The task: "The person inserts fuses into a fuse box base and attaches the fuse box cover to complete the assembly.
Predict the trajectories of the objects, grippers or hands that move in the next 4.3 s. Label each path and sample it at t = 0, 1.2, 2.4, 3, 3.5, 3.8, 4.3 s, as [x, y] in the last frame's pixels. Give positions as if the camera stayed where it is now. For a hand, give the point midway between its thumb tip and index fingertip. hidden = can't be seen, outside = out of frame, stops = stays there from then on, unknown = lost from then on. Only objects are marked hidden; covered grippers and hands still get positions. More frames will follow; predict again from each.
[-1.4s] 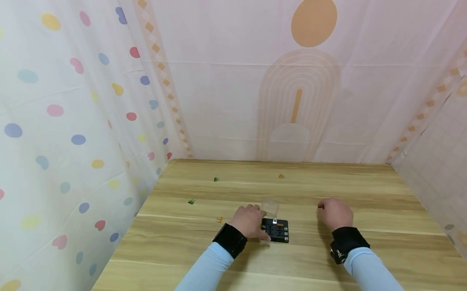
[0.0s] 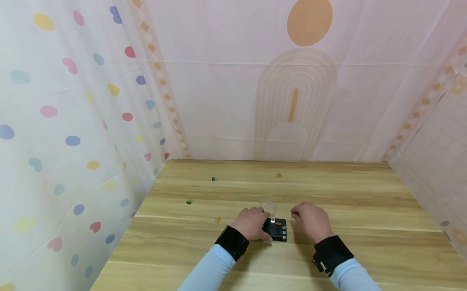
right hand: [280, 214] [267, 225] stops

